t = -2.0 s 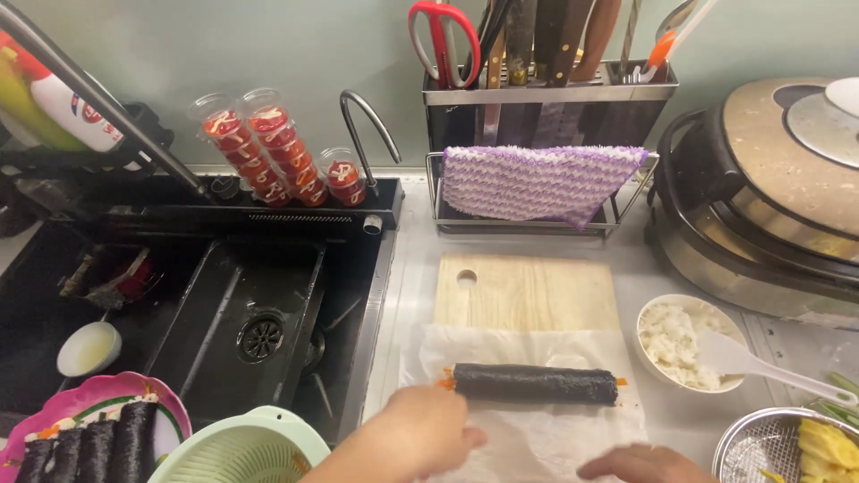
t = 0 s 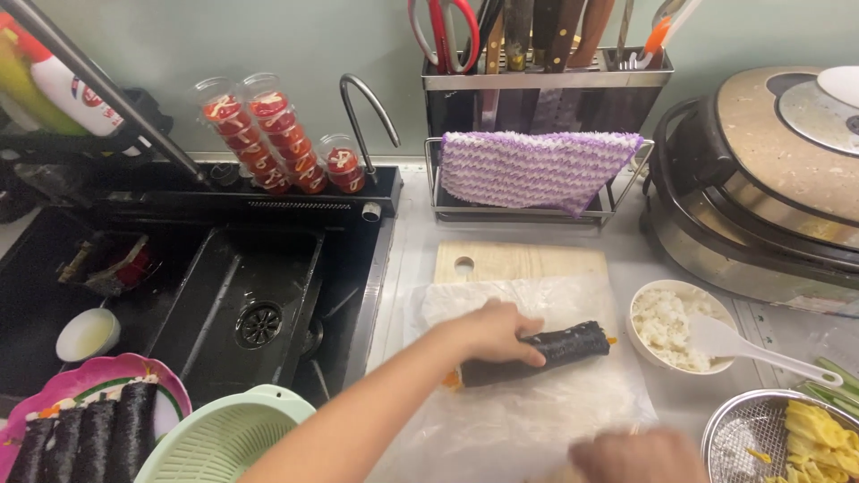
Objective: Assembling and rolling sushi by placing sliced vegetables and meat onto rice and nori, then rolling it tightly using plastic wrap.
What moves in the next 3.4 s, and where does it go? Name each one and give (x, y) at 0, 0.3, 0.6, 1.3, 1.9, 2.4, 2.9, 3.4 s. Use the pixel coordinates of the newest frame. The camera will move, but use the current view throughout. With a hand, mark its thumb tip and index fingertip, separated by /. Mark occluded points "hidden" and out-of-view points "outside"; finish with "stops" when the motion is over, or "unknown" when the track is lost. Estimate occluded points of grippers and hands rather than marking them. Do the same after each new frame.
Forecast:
nori sushi roll: (532, 356) (529, 349) (512, 349) (530, 360) (532, 355) (532, 355) (528, 339) (526, 319)
translucent plastic wrap sheet: (530, 396) (517, 314) (505, 308) (517, 329) (523, 328) (524, 326) (523, 321) (523, 314)
left hand: (543, 362)/(529, 343) (496, 293)/(498, 299) (494, 305)/(499, 295) (475, 244)/(503, 258) (520, 375)/(506, 321) (527, 385)/(516, 338) (514, 370)/(511, 323) (518, 335)/(511, 306)
right hand: outside/(597, 470) (533, 268)/(526, 274) (513, 342)/(504, 304) (491, 403)/(496, 349) (525, 377)/(512, 334) (528, 388)/(522, 336) (554, 368)/(532, 319) (541, 335)/(527, 299)

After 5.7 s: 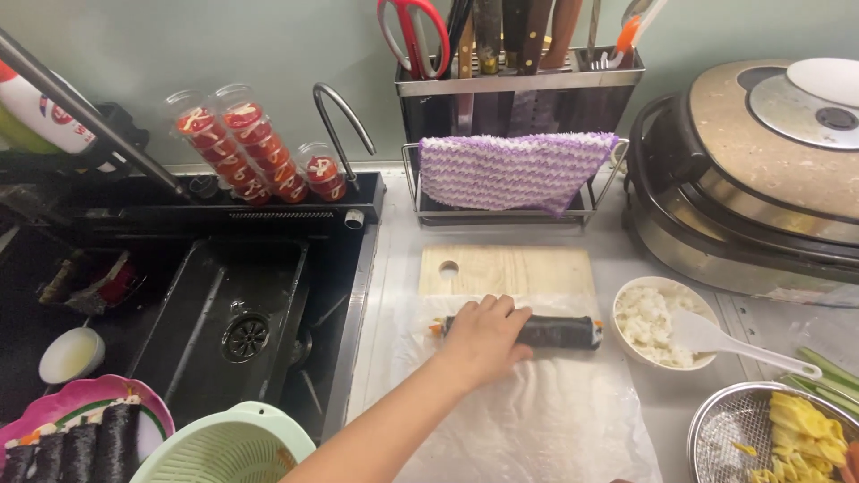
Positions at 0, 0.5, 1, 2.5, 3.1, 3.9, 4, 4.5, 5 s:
nori sushi roll: (523, 331) (513, 303) (521, 388) (505, 400) (507, 382) (507, 373) (507, 370) (504, 378) (527, 391)
translucent plastic wrap sheet: (521, 400) (521, 400) (520, 402) (507, 363) (501, 354) (504, 344) (505, 340) (506, 350) (516, 367)
left hand: (524, 352)/(526, 314) (526, 302)/(523, 294) (526, 414)/(530, 353) (425, 273)/(436, 245) (495, 399)/(482, 353) (512, 394)/(492, 343) (507, 406)/(496, 355) (488, 355)/(477, 315) (479, 383)/(473, 381)

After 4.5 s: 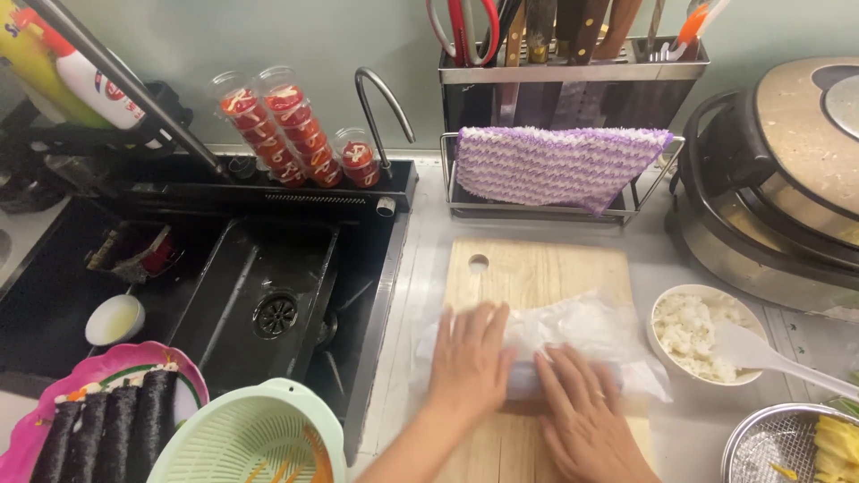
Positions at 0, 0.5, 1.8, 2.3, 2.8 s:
nori sushi roll: (529, 378) (554, 395) (551, 344) (558, 367) (540, 355)
translucent plastic wrap sheet: (537, 352) (551, 373) (551, 434) stops
left hand: (514, 354)/(505, 312) (504, 381)/(498, 379) (567, 363)/(562, 319) (575, 385)/(559, 350) (548, 371)/(537, 352)
right hand: (553, 421)/(540, 358) (611, 415)/(665, 335) unknown

